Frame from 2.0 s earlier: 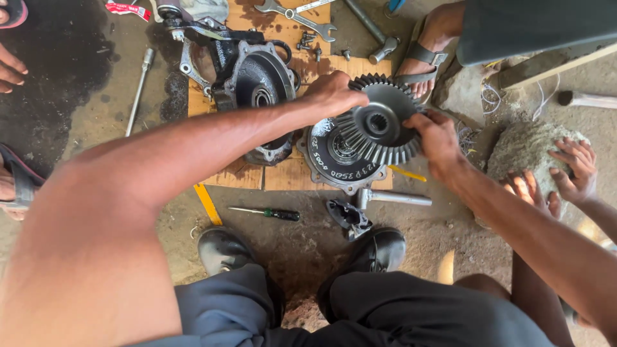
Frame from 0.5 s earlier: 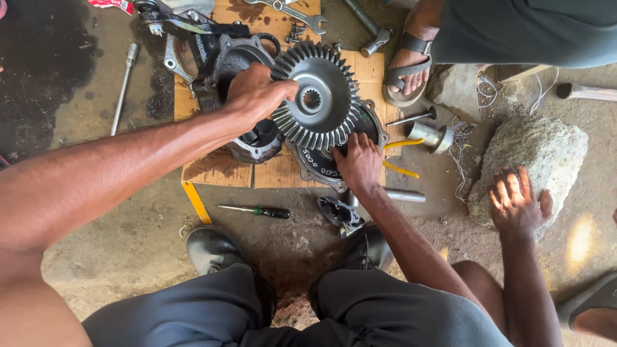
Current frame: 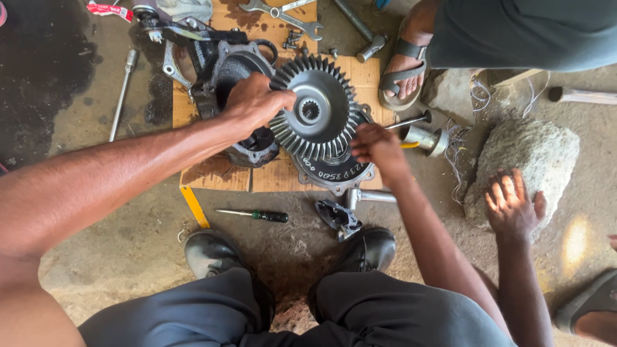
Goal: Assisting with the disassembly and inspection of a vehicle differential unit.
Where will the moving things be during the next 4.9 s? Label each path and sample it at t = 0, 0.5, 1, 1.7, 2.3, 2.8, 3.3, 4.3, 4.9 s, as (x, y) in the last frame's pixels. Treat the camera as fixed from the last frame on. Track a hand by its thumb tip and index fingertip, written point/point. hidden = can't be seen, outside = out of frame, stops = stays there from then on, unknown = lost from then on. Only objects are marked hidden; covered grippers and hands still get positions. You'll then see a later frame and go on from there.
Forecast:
toothed steel bevel gear: (309, 109) (343, 137) (344, 145) (346, 146) (343, 147) (342, 175) stops
differential housing with bearing: (239, 101) (239, 101) (239, 101) (239, 101) (239, 101) (239, 101) (208, 136) (221, 133) (223, 135)
left hand: (290, 105)/(275, 114) (321, 133)/(306, 135) (324, 145)/(311, 146) (327, 152)/(318, 161) (323, 141)/(312, 132) (316, 119)/(310, 120) (220, 113)/(152, 67) (180, 130)/(177, 97) (184, 134)/(162, 105)
right hand: (361, 128)/(356, 130) (379, 134)/(387, 121) (373, 140)/(382, 126) (367, 130)/(370, 112) (371, 143)/(381, 136) (374, 133)/(386, 137) (227, 94)/(225, 43) (213, 86)/(219, 55) (226, 94)/(224, 64)

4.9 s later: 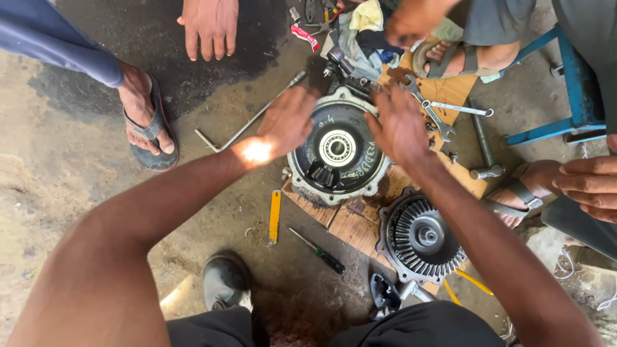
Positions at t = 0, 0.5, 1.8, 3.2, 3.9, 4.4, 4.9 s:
differential housing with bearing: (337, 147) (312, 153) stops
small dark-handled screwdriver: (317, 251) (317, 251) hidden hidden (328, 162) (324, 159) (329, 157)
left hand: (311, 131)/(311, 103) (317, 166)/(325, 152) (319, 142)/(329, 131) (311, 145)/(314, 139) (301, 141)/(310, 133) (303, 144)/(314, 129) (303, 140)/(314, 128)
right hand: (365, 121)/(377, 101) (339, 173)/(345, 165) (333, 229)/(333, 208) (327, 175)/(336, 176) (324, 169)/(337, 171) (323, 166)/(338, 164) (327, 163)/(339, 156)

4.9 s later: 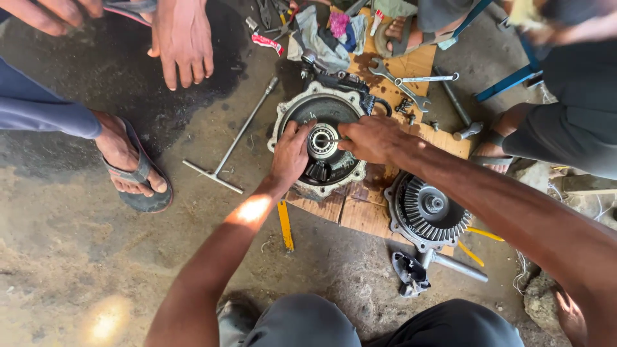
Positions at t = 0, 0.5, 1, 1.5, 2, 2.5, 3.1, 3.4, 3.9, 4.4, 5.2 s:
small dark-handled screwdriver: (340, 141) (333, 132) (350, 120) (372, 104) (355, 113) (359, 119) (350, 115) (352, 116) (348, 123) (346, 116) (317, 112)
steel ball-peen hammer: (457, 104) (457, 104) (457, 104) (457, 104) (454, 110) (616, 264) (459, 261) (496, 245) (456, 196) (492, 192) (377, 166)
left hand: (306, 136)/(314, 122) (306, 136)/(314, 117) (361, 152)/(354, 133) (385, 125)/(376, 111) (368, 128)/(353, 114) (360, 139)/(355, 116) (351, 132)/(349, 110) (351, 134)/(350, 114) (350, 140)/(353, 113) (344, 134)/(348, 110) (325, 124)/(327, 97)
right hand: (337, 148)/(345, 140) (337, 131)/(343, 129) (357, 106)/(363, 98) (440, 130)/(444, 119) (443, 132)/(446, 109) (554, 183)/(516, 183) (400, 198)/(393, 203) (422, 181)/(407, 184) (395, 126)/(383, 136) (422, 115)/(405, 125) (347, 101)/(337, 108)

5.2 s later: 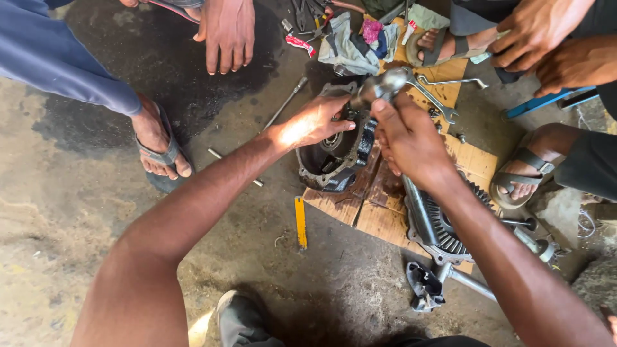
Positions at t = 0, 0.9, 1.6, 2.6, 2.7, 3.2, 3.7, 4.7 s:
small dark-handled screwdriver: (347, 116) (349, 113) (352, 115) (348, 113) (349, 111) (348, 114) (345, 115) (421, 251)
steel ball-peen hammer: (403, 154) (403, 146) (400, 151) (406, 143) (405, 144) (410, 148) (401, 149) (437, 240)
left hand: (354, 128)/(358, 103) (355, 131)/(357, 107) (356, 133)/(361, 108) (353, 129)/(358, 102) (353, 127)/(355, 102) (352, 131)/(354, 104) (350, 131)/(352, 106) (430, 113)/(418, 123)
right hand: (379, 105)/(368, 111) (372, 102)/(379, 94) (369, 100)/(370, 98) (367, 79)/(375, 84) (368, 86)/(377, 81) (374, 92)/(378, 118) (365, 88)/(377, 96) (428, 197)/(427, 205)

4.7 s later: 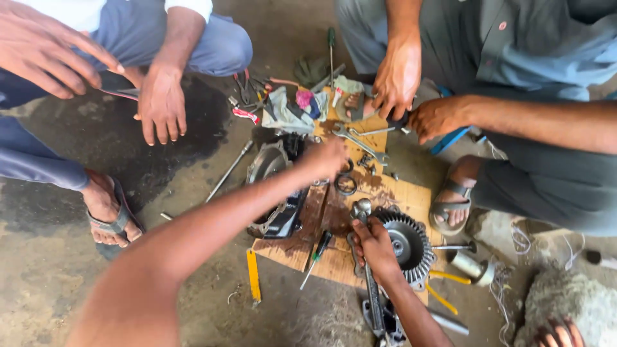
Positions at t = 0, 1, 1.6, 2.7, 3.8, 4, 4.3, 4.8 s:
steel ball-peen hammer: (368, 260) (385, 217) (372, 196) (374, 205) (380, 189) (377, 190) (374, 182) (369, 177)
long green-handled screwdriver: (332, 54) (332, 54) (332, 54) (350, 90) (320, 199) (313, 166) (312, 128) (312, 114)
left hand: (348, 151)/(341, 161) (323, 129)/(317, 134) (329, 106)/(325, 106) (383, 55)/(396, 70) (297, 200)/(311, 202) (312, 191)/(305, 183) (316, 142)/(318, 137) (317, 112)/(312, 131)
right hand: (354, 221)/(357, 229) (354, 190)/(363, 198) (351, 159)/(357, 163) (364, 167)/(364, 173) (366, 151)/(373, 151) (358, 153)/(364, 154) (355, 149)/(361, 150) (351, 141)/(359, 138)

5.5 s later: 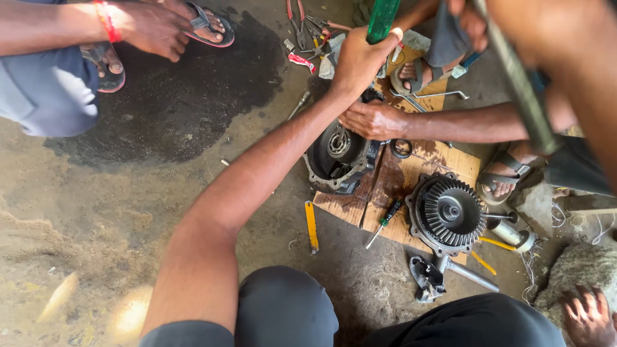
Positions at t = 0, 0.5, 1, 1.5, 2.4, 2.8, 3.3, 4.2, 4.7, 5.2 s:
steel ball-peen hammer: (506, 63) (545, 21) (537, 8) hidden hidden (471, 64) (500, 116) outside outside (233, 328)
long green-handled screwdriver: (376, 39) (375, 33) (370, 37) (374, 39) (364, 36) (251, 89) (185, 156) (267, 267) (288, 250) (288, 250)
left hand: (398, 31)/(384, 53) (395, 32)/(383, 53) (389, 34)/(379, 54) (397, 38)/(385, 56) (388, 33)/(376, 51) (268, 66)/(269, 73) (180, 134)/(201, 146) (256, 264)/(290, 258) (280, 262)/(277, 266) (275, 259)/(272, 267)
right hand: (512, 74)/(509, 86) (570, 305)/(562, 291) (487, 258)/(470, 245) (350, 127)/(335, 114) (365, 123)/(350, 116) (323, 128)/(323, 125) (433, 82)/(429, 106) (339, 244)/(329, 283) (258, 301)/(267, 324) (259, 278)/(262, 296)

